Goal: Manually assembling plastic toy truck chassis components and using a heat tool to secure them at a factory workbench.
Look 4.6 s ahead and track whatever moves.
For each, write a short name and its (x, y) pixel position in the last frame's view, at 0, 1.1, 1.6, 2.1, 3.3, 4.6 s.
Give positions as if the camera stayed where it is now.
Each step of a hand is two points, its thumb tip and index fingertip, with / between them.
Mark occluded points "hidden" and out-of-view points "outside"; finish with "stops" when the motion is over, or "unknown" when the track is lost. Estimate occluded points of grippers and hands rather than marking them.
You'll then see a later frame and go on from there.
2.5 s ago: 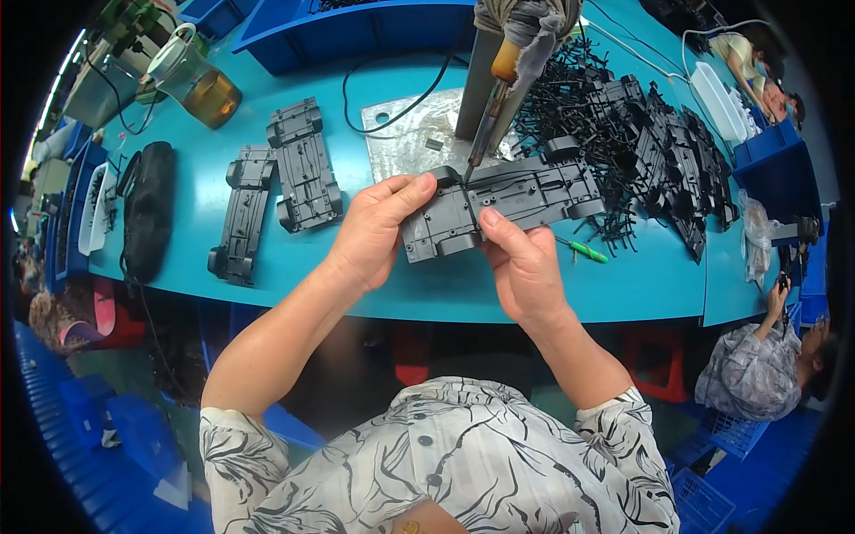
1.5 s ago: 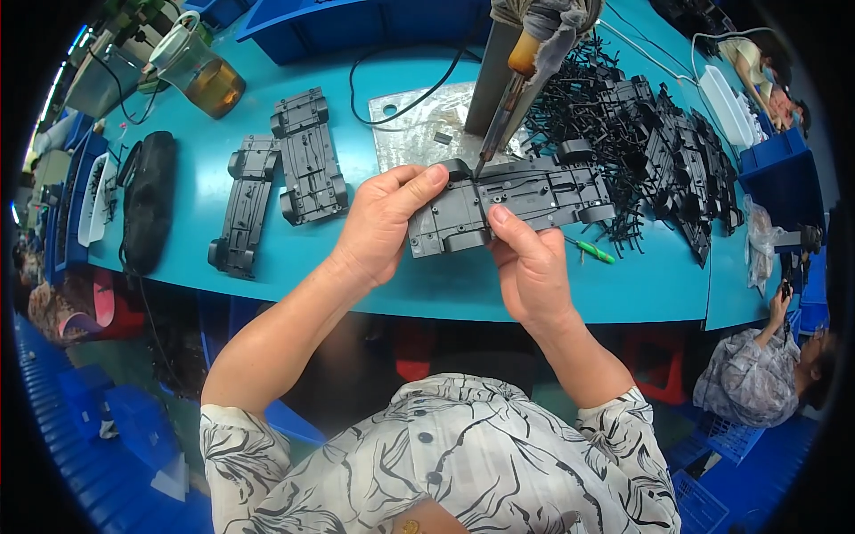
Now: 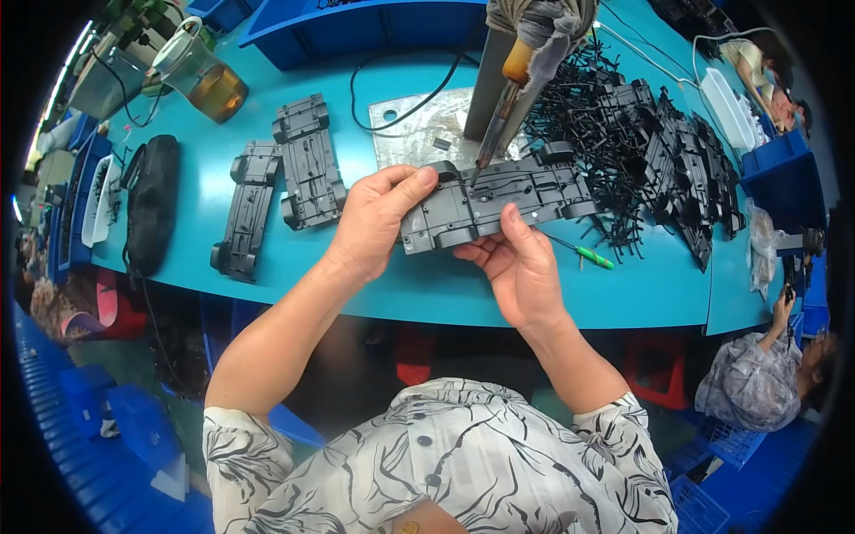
black plastic toy truck chassis: (497, 203) (492, 192) (490, 193) (492, 192) (493, 185) (489, 178)
left hand: (429, 170)/(440, 180) (419, 155)/(431, 166) (420, 154)/(431, 169) (420, 154)/(431, 172) (414, 159)/(423, 164) (416, 140)/(427, 155)
right hand: (517, 203)/(479, 209) (511, 193)/(470, 200) (509, 190)/(469, 198) (511, 190)/(470, 200) (503, 192)/(472, 209) (506, 179)/(473, 194)

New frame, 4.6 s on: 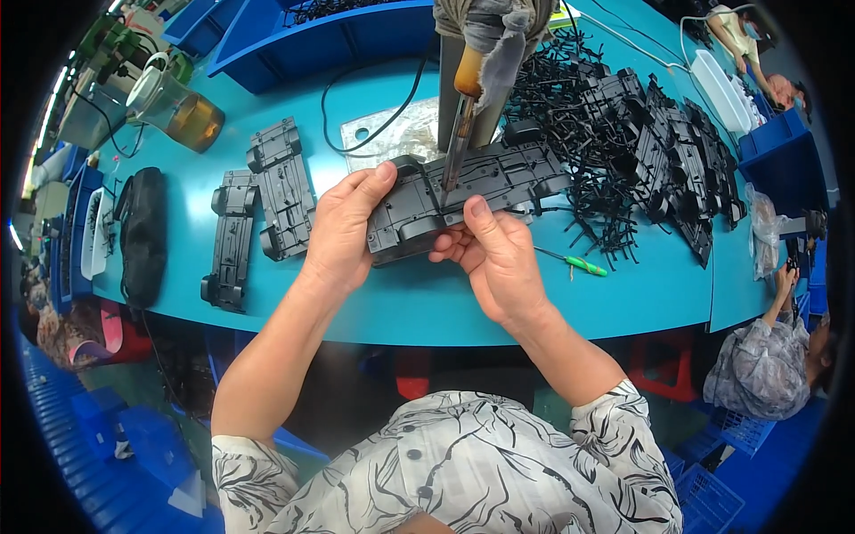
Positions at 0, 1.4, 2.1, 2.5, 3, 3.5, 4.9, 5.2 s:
black plastic toy truck chassis: (465, 195) (465, 194) (465, 195) (468, 202) (524, 267) (493, 352) (505, 379) (508, 363)
left hand: (385, 161)/(400, 174) (389, 159)/(403, 174) (388, 160)/(401, 180) (394, 167)/(407, 184) (444, 247)/(457, 247) (436, 296)/(472, 274) (499, 324)/(504, 321) (499, 321)/(505, 318)
right hand: (481, 196)/(449, 213) (487, 192)/(449, 213) (485, 194)/(446, 213) (489, 203)/(451, 221) (514, 293)/(496, 289) (521, 324)/(507, 304) (535, 328)/(545, 330) (538, 315)/(535, 306)

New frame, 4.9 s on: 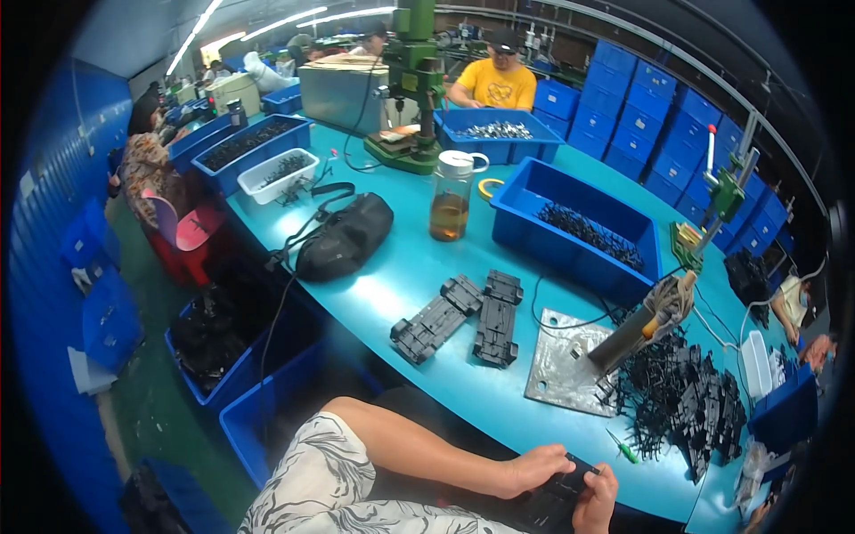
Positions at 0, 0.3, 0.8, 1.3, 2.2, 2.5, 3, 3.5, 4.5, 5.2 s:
black plastic toy truck chassis: (550, 505) (557, 495) (561, 500) (564, 491) (556, 493) (556, 492) (562, 491) (554, 485) (559, 474) (556, 475)
left hand: (571, 464)/(570, 467) (574, 460)/(575, 462) (583, 465)/(585, 465) (574, 468)/(581, 457) (562, 457)/(564, 457) (563, 458)/(564, 456) (570, 457)/(573, 458) (561, 452)/(565, 451) (570, 437)/(569, 430) (565, 438)/(565, 434)
right hand: (588, 475)/(593, 479) (591, 470)/(590, 465) (598, 468)/(596, 463) (598, 472)/(597, 477) (578, 478)/(581, 484) (577, 478)/(579, 484) (587, 474)/(589, 479) (575, 475)/(578, 479) (589, 458)/(587, 463) (573, 464)/(576, 467)

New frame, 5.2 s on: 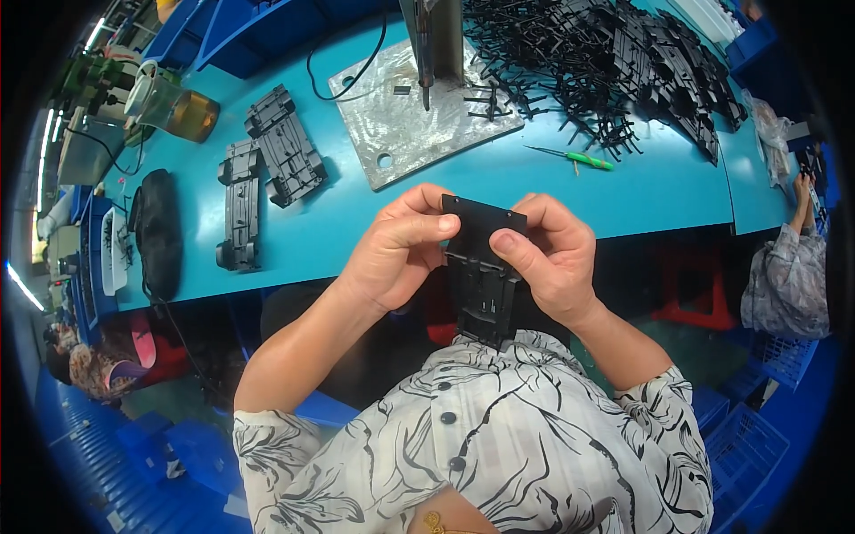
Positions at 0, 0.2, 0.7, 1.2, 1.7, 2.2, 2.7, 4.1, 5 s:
black plastic toy truck chassis: (484, 274) (483, 268) (446, 233) (456, 242) (474, 245) (470, 235) (466, 222) (455, 209) (453, 209)
left hand: (451, 217)/(452, 207) (457, 222)/(455, 207) (427, 208)/(414, 193) (451, 219)/(445, 185) (435, 198)/(429, 162) (428, 169)/(442, 169) (423, 136)/(435, 144) (405, 113)/(425, 126) (396, 108)/(427, 120)
right hand: (499, 240)/(510, 241) (504, 239)/(513, 238) (498, 225)/(518, 202) (457, 249)/(472, 180) (509, 191)/(467, 184) (505, 164)/(483, 166) (507, 142)/(496, 154) (500, 121)/(492, 139) (497, 110)/(495, 129)

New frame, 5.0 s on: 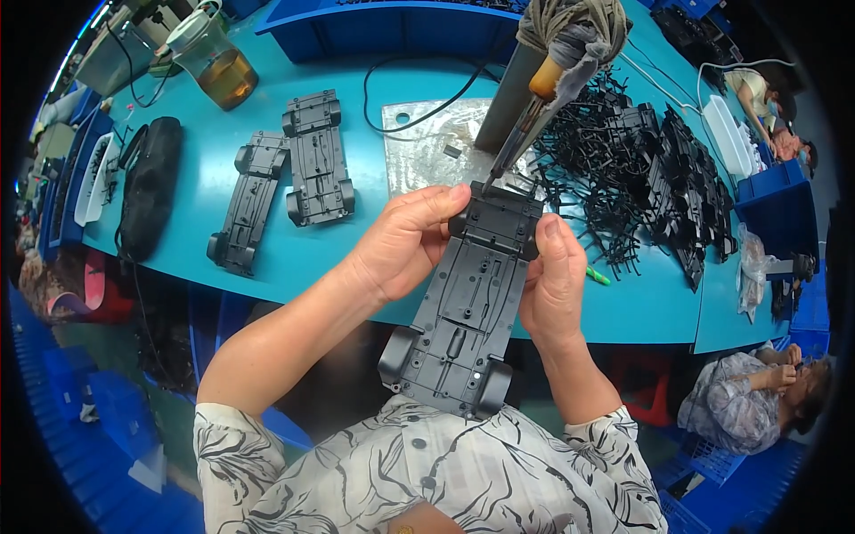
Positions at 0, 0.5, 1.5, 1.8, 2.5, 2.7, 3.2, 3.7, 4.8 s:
left hand: (459, 182)/(478, 201) (461, 183)/(476, 200) (458, 185)/(466, 207) (432, 195)/(435, 207) (427, 183)/(430, 202) stops
right hand: (543, 216)/(532, 231) (548, 210)/(534, 232) (544, 216)/(524, 232) (516, 214)/(492, 225) (526, 204)/(482, 210) (525, 201)/(481, 208) (520, 202)/(487, 207) (519, 202)/(486, 208) (520, 202)/(482, 213)

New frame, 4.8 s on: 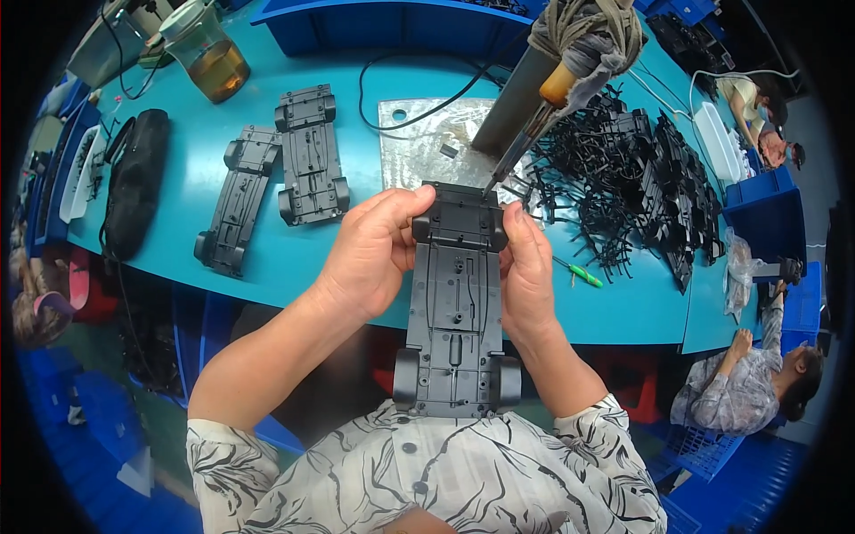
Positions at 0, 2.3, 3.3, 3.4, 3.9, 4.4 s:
black plastic toy truck chassis: (457, 294) (454, 343) (241, 185) stops
black plastic toy truck chassis: (653, 195) (653, 195) (653, 195) (649, 198) (666, 189) (672, 213)
left hand: (423, 185)/(429, 203) (484, 268)/(473, 280) (212, 123)/(199, 122) (207, 122)/(195, 115) (462, 317)/(471, 306) (463, 338)/(470, 325)
right hand: (519, 205)/(480, 214) (514, 289)/(507, 297) (634, 234)/(656, 218) (632, 232)/(652, 217) (658, 226)/(669, 214) (719, 267)/(710, 256)

